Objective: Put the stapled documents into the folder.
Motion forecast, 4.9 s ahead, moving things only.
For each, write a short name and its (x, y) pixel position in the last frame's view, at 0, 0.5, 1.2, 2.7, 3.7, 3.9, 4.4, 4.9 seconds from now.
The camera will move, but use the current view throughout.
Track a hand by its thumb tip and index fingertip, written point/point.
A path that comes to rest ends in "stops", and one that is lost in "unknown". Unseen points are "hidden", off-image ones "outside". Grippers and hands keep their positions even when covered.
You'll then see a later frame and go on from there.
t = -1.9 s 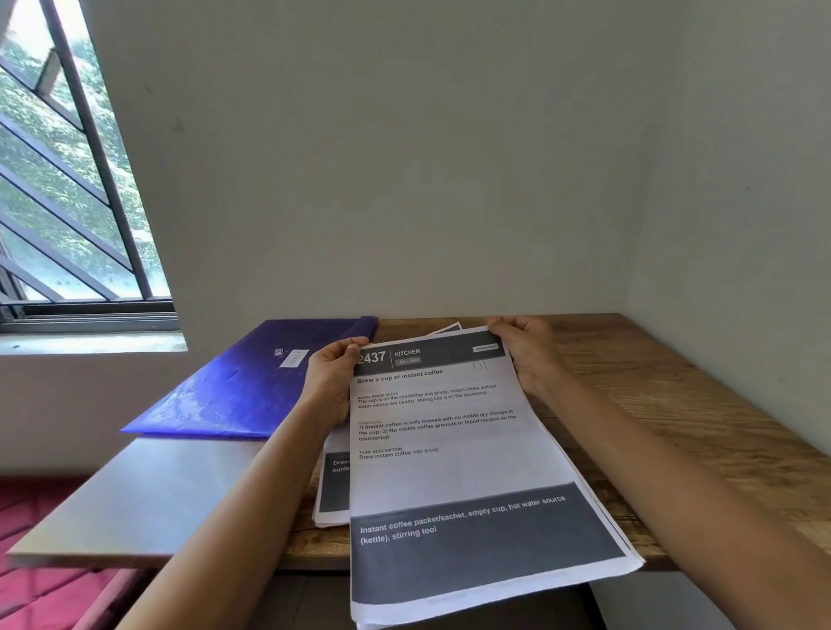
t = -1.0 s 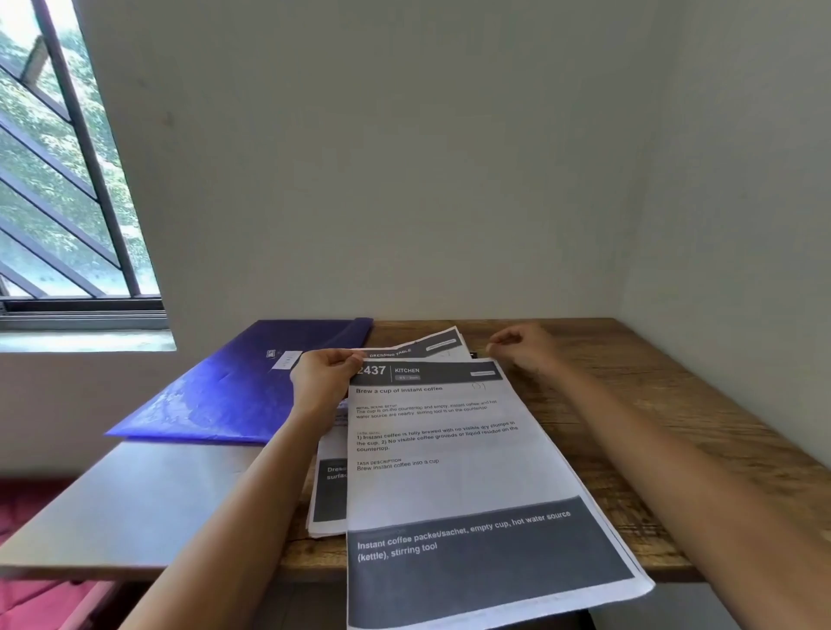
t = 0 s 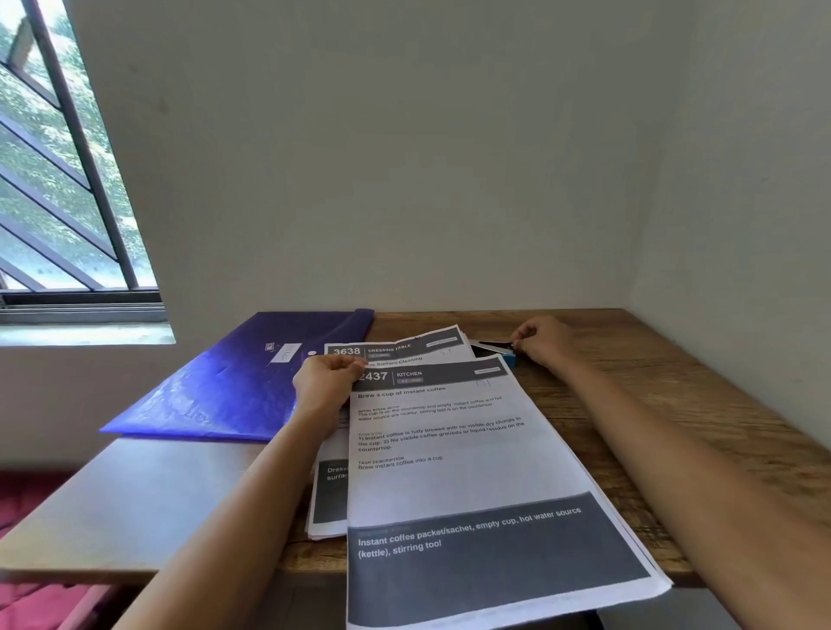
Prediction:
printed document set (2437): (467, 474) (473, 473) (473, 466) (464, 469) (466, 468) (466, 469) (450, 444) (438, 395)
small blue and silver stapler: (496, 351) (505, 344) (394, 313) (384, 320) (453, 289) (509, 336) (543, 362) (543, 362)
left hand: (361, 359)/(364, 361) (363, 353)/(365, 356) (361, 344)/(361, 348) (390, 348)/(375, 357) (376, 354)/(375, 352) (369, 353)/(369, 350) (353, 341)/(352, 337) (332, 294)/(333, 289)
right hand: (515, 342)/(512, 342) (513, 347)/(521, 350) (390, 322)/(383, 312) (376, 328)/(375, 327) (445, 289)/(444, 290) (507, 340)/(517, 342) (519, 310)/(523, 332) (502, 339)/(490, 345)

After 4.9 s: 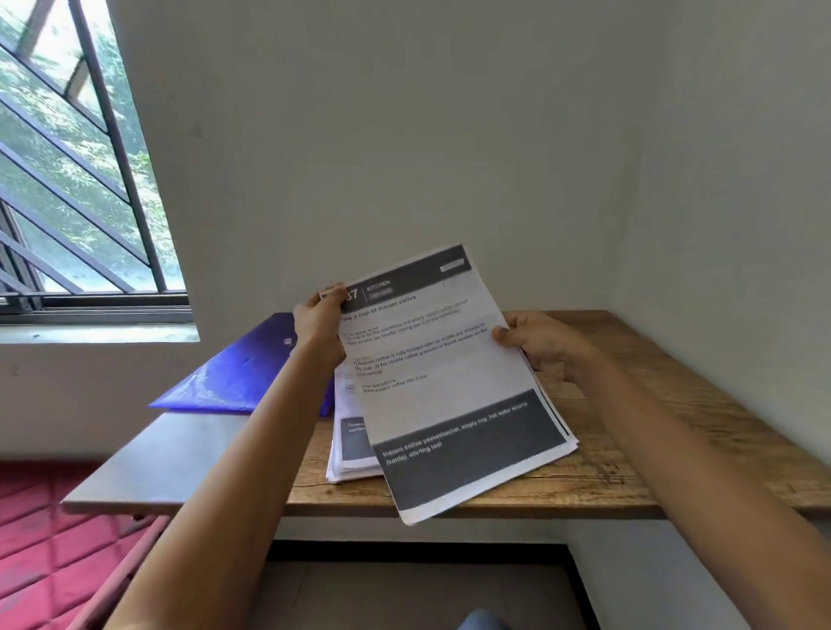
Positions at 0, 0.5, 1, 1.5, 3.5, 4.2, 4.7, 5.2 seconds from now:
printed document set (2437): (435, 377) (410, 282) (412, 273) (401, 370) (423, 378) (421, 281) (415, 283) (411, 285)
thick stack of printed papers: (352, 429) (352, 429) (352, 429) (352, 429) (439, 457) hidden hidden hidden
left hand: (346, 291)/(347, 288) (358, 250)/(361, 255) (348, 279)/(349, 281) (336, 366)/(331, 361) (361, 380)/(366, 383) (363, 288)/(346, 281) (362, 289)/(347, 281) (369, 302)/(367, 299)
right hand: (489, 330)/(479, 334) (481, 274)/(466, 265) (479, 291)/(465, 287) (463, 350)/(463, 348) (477, 364)/(472, 366) (481, 292)/(478, 271) (472, 289)/(471, 273) (466, 289)/(464, 280)

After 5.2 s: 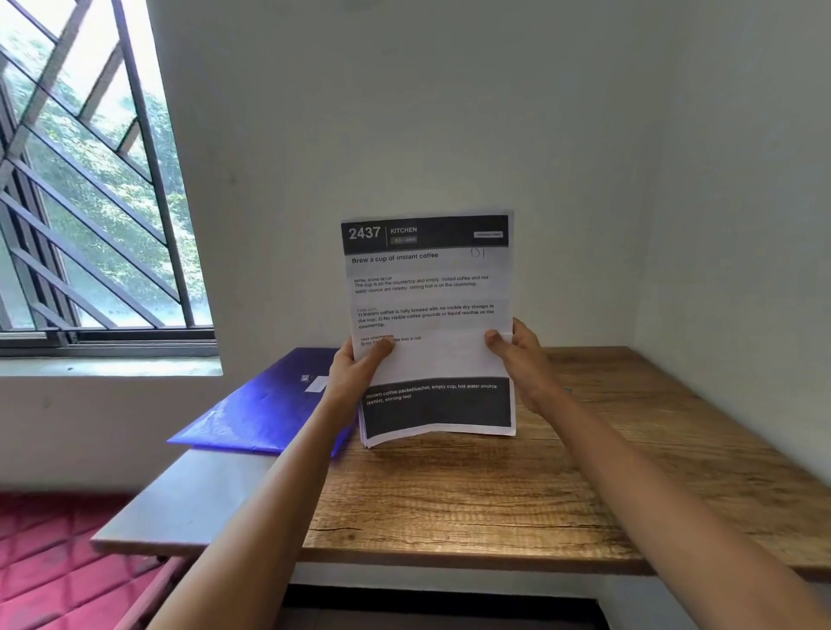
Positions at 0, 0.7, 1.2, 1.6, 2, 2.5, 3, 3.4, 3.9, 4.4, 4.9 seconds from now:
printed document set (2437): (432, 325) (430, 324) (437, 337) (448, 414) (452, 421) stops
left hand: (391, 341)/(388, 338) (391, 347)/(385, 344) (368, 336)/(365, 353) (375, 399)/(372, 397) (369, 418)/(369, 412) (310, 384)/(318, 379) (301, 405)/(307, 398) (299, 411)/(300, 400) (314, 404)/(295, 409) (373, 384)/(376, 386) (402, 404)/(401, 393)
right hand: (486, 329)/(484, 319) (484, 329)/(479, 321) (496, 331)/(490, 325) (501, 397)/(497, 400) (500, 416)/(527, 395) (407, 363)/(417, 343) (313, 394)/(343, 386) (336, 378)/(333, 376) (387, 351)/(387, 365) (400, 393)/(416, 388) (508, 390)/(520, 392)

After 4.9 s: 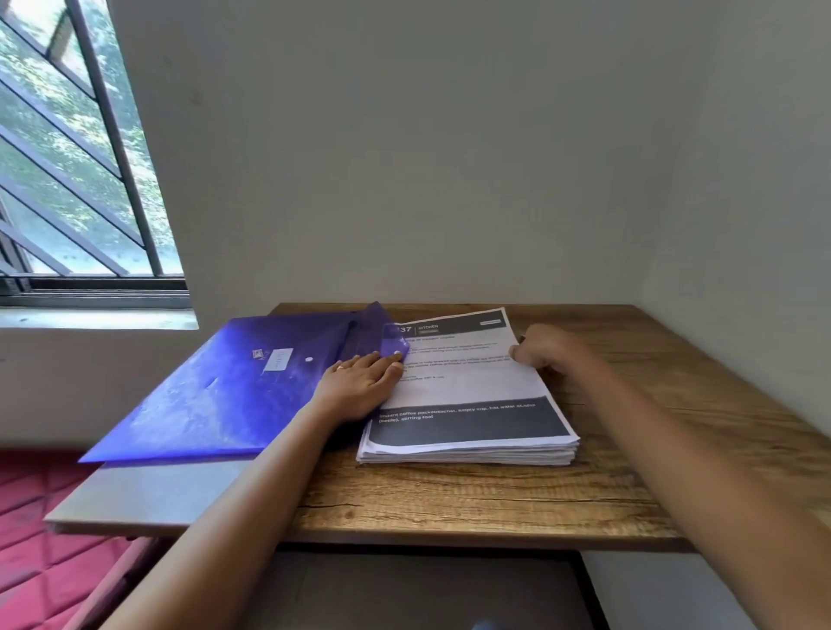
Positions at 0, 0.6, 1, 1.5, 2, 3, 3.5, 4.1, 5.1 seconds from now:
printed document set (2437): (457, 382) (458, 382) (456, 379) (516, 277) (468, 313) (450, 352) (429, 370) (417, 377) (427, 388)
purple plastic folder: (253, 386) (254, 388) (252, 387) (253, 389) (252, 398) (248, 409) (246, 405) (242, 407) (353, 385)
left hand: (401, 364)/(399, 351) (406, 369)/(400, 351) (397, 360)/(400, 348) (400, 377)/(393, 364) (422, 400)/(360, 376) (309, 375)/(313, 373) (327, 361)/(332, 363) (342, 387)/(352, 374) (402, 356)/(409, 345)
right hand: (516, 349)/(527, 352) (500, 351)/(500, 354) (499, 363)/(486, 361) (559, 282)/(551, 271) (513, 319)/(508, 304) (489, 345)/(487, 333) (470, 362)/(468, 358) (462, 361)/(465, 353) (419, 382)/(416, 376)

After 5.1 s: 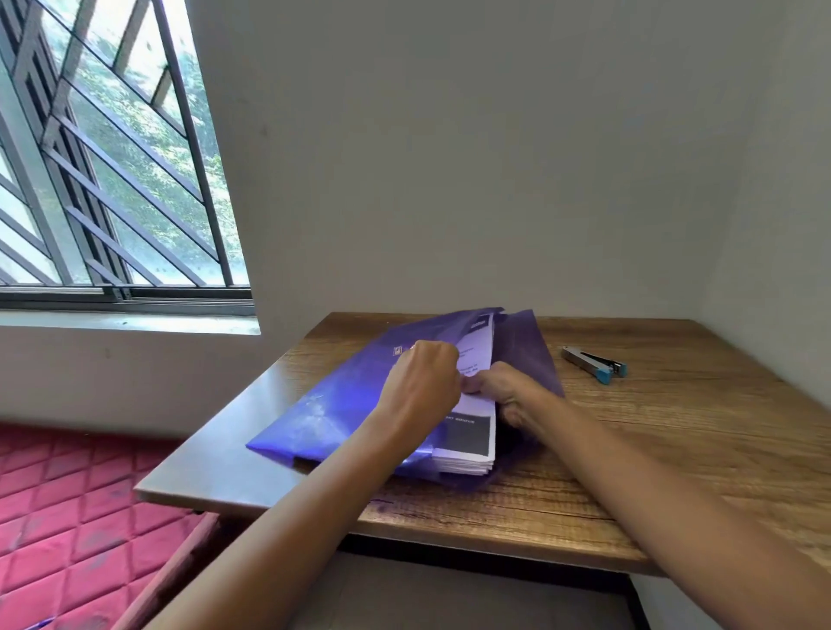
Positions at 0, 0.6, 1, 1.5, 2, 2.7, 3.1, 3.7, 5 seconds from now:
printed document set (2437): (461, 396) (459, 406) (463, 416) (423, 406) (402, 407) (397, 394) (395, 395) (399, 393) (446, 398)
purple plastic folder: (390, 390) (387, 396) (391, 401) (404, 406) (405, 410) (396, 405) (399, 408) (399, 405) (386, 403)
left hand: (436, 364)/(444, 354) (455, 392)/(458, 371) (451, 368)/(453, 362) (409, 388)/(405, 381) (296, 395)/(313, 388) (468, 444)/(437, 435) (468, 445)/(454, 440) (453, 404)/(451, 398) (410, 488)/(427, 450)
right hand: (454, 391)/(452, 384) (441, 374)/(457, 379) (463, 388)/(471, 398) (496, 427)/(481, 410) (469, 410)/(474, 431) (488, 425)/(467, 409) (501, 443)/(475, 409) (498, 455)/(460, 408) (491, 418)/(498, 419)

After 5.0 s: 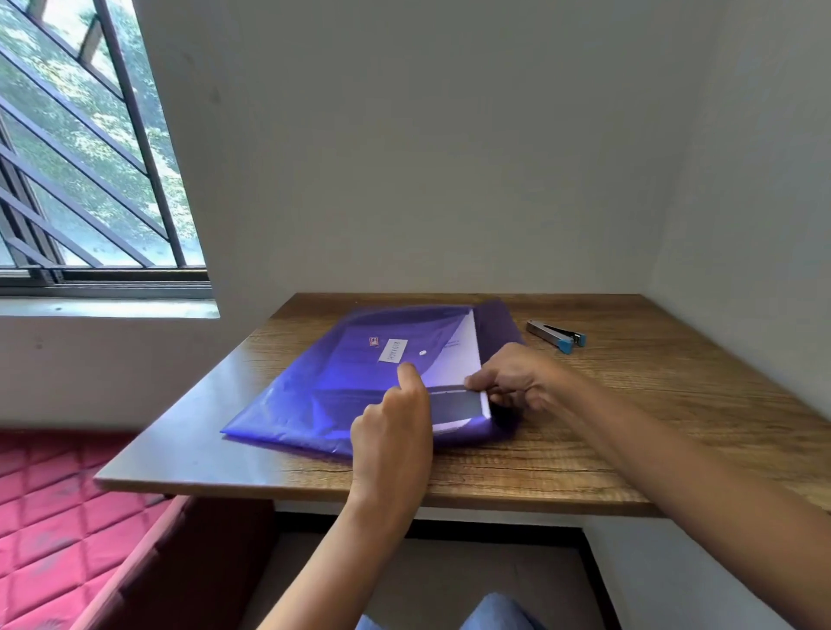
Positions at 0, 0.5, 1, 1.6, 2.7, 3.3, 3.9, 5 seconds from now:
printed document set (2437): (422, 370) (476, 371) (476, 363) (477, 372) (491, 370) (491, 369) (482, 379) (462, 379)
left hand: (390, 456)/(406, 419) (386, 446)/(404, 409) (392, 434)/(402, 403) (400, 430)/(409, 417) (415, 394)/(417, 385) (421, 396)/(420, 389) (428, 405)/(417, 393) (424, 528)/(428, 483)
right hand: (465, 388)/(472, 388) (541, 389)/(561, 388) (450, 434)/(439, 405) (557, 449)/(504, 415) (479, 450)/(409, 453) (468, 460)/(411, 457) (519, 387)/(513, 365) (522, 403)/(526, 401)

